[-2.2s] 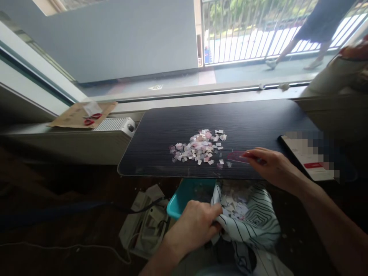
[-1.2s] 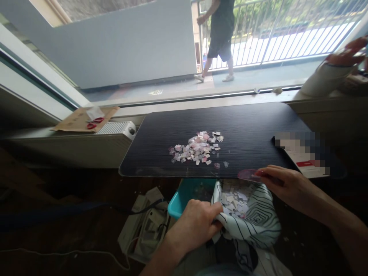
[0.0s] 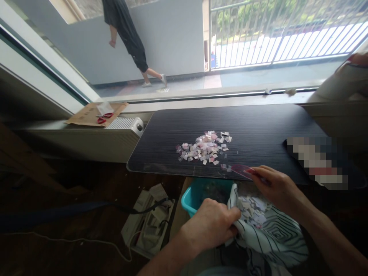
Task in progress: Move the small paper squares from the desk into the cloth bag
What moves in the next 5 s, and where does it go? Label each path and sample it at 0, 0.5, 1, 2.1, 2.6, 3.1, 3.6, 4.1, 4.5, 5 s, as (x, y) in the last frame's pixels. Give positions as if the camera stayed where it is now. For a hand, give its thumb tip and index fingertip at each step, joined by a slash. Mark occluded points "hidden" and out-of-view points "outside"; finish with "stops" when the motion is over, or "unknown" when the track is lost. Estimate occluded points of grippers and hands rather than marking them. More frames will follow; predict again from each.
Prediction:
translucent pink protractor: (244, 171) (238, 171) (235, 166) (229, 165) (234, 163) (224, 164) (236, 159) (232, 158) (232, 169) (233, 175)
patterned cloth bag: (266, 225) (267, 225) (266, 222) (227, 207) (230, 207) (232, 208) (237, 208) (250, 213) (273, 224) (276, 229)
teal plastic bin: (207, 195) (207, 194) (206, 194) (178, 195) (181, 194) (182, 194) (185, 194) (196, 193) (215, 194) (216, 195)
left hand: (236, 229)/(233, 223) (235, 229)/(232, 221) (236, 227)/(232, 219) (201, 218)/(199, 218) (206, 220)/(203, 218) (208, 219)/(206, 217) (211, 220)/(208, 219) (222, 223)/(220, 218) (244, 226)/(241, 220) (247, 228)/(242, 221)
right hand: (252, 175)/(247, 173) (246, 175)/(241, 174) (243, 170)/(237, 168) (238, 167)/(234, 166) (242, 166)/(237, 165) (233, 167)/(228, 167) (243, 160)/(239, 159) (239, 159)/(235, 160) (242, 169)/(236, 169) (245, 177)/(237, 176)

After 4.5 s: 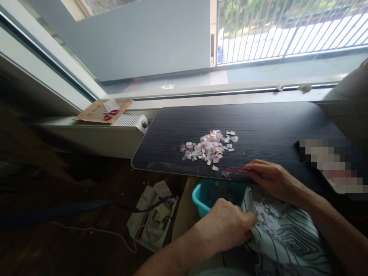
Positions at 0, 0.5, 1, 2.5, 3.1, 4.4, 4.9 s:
translucent pink protractor: (237, 170) (240, 178) (212, 169) (204, 162) (200, 162) (248, 150) (250, 154)
patterned cloth bag: (280, 232) (284, 237) (256, 222) (214, 209) stops
teal plastic bin: (219, 195) (219, 196) (200, 196) (172, 202) stops
left hand: (249, 231)/(245, 225) (252, 233)/(247, 225) (229, 227)/(225, 218) (188, 231)/(197, 221) (188, 235)/(194, 229) (188, 228)/(191, 226) (187, 228)/(192, 226)
right hand: (248, 171)/(241, 170) (251, 180)/(243, 179) (226, 165)/(220, 165) (222, 160)/(221, 160) (219, 159)/(217, 159) (258, 145)/(260, 137) (221, 164)/(224, 167)

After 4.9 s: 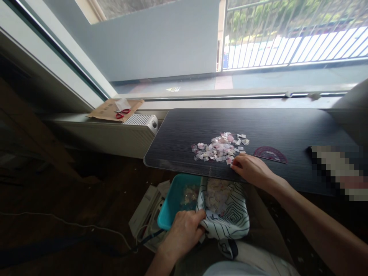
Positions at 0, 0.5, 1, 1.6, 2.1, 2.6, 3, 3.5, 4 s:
small white paper square: (232, 166) (234, 167) (236, 168) hidden hidden (239, 149) (240, 150) hidden hidden
right hand: (233, 165)/(235, 168) (237, 167)/(236, 169) (240, 168)/(235, 168) (242, 161)/(240, 164) (238, 155)/(241, 160) (240, 153)/(241, 158) (241, 155)/(241, 161) (244, 153)/(248, 161) (240, 152)/(237, 155)

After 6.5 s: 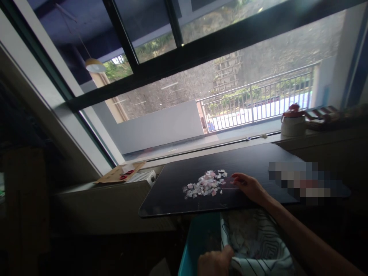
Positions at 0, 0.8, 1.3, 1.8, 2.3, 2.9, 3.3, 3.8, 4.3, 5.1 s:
translucent pink protractor: (230, 184) (234, 182) (219, 190) (223, 189) (221, 192) (220, 191) (220, 191) (214, 195) (212, 198) (222, 194)
patterned cloth bag: (255, 243) (253, 244) (245, 246) (248, 247) (249, 247) (250, 248) (250, 246) (250, 247) (255, 249) (254, 249)
teal plastic bin: (202, 238) (200, 241) (195, 242) (196, 243) (197, 244) (197, 244) (197, 244) (197, 243) stops
left hand: outside/(232, 263) outside/(231, 268) outside/(225, 267) outside/(226, 267) outside/(228, 270) outside/(229, 268) outside/(229, 270) outside/(229, 268) outside/(234, 266) outside/(232, 268)
right hand: (235, 183)/(230, 178) (241, 183)/(238, 179) (225, 190)/(219, 186) (229, 188)/(223, 184) (229, 188)/(223, 184) (227, 188)/(221, 183) (228, 187)/(221, 183) (221, 192)/(215, 188) (220, 197)/(214, 194) (230, 191)/(224, 188)

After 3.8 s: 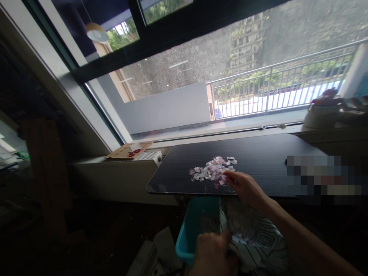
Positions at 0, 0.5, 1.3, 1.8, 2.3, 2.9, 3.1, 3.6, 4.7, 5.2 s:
translucent pink protractor: (223, 180) (220, 183) (231, 180) (243, 185) (245, 187) (234, 173) (235, 174) (228, 188) (231, 169) (241, 171)
patterned cloth bag: (253, 232) (259, 235) (258, 235) (248, 231) (246, 230) (254, 233) (260, 234) (270, 237) (256, 236) (255, 236)
teal plastic bin: (200, 222) (204, 219) (202, 221) (196, 220) (194, 218) (199, 219) (203, 217) (209, 216) (201, 221) (200, 221)
small pinkish paper square: (221, 182) (222, 182) (225, 184) (236, 190) (238, 192) hidden hidden hidden hidden hidden
left hand: (233, 258)/(229, 247) (238, 256)/(235, 245) (235, 258)/(232, 247) (226, 253)/(224, 247) (226, 249)/(224, 245) (233, 257)/(228, 248) (237, 257)/(233, 247) (244, 252)/(238, 243) (232, 262)/(231, 251) (230, 258)/(229, 248)
right hand: (229, 178)/(222, 173) (227, 183)/(221, 179) (239, 178)/(232, 174) (250, 183)/(246, 184) (254, 186)/(250, 186) (240, 172)/(236, 172) (242, 176)/(237, 175) (235, 186)/(230, 186) (240, 169)/(234, 168) (250, 169)/(243, 166)

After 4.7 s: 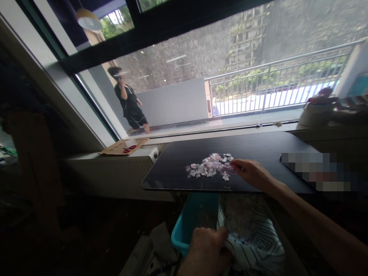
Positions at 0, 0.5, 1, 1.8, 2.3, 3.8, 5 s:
translucent pink protractor: (228, 166) (238, 168) (237, 171) (238, 171) (242, 173) (246, 188) (227, 170)
left hand: (227, 257)/(226, 245) (225, 253)/(224, 243) (226, 254)/(225, 245) (225, 253)/(224, 244) (226, 249)/(224, 240) (228, 240)/(224, 236) (232, 244)/(228, 239)
right hand: (237, 166)/(231, 165) (247, 166)/(240, 163) (245, 168)/(239, 166) (244, 168)/(239, 166) (250, 172)/(246, 170) (253, 184)/(248, 185) (234, 169)/(229, 169)

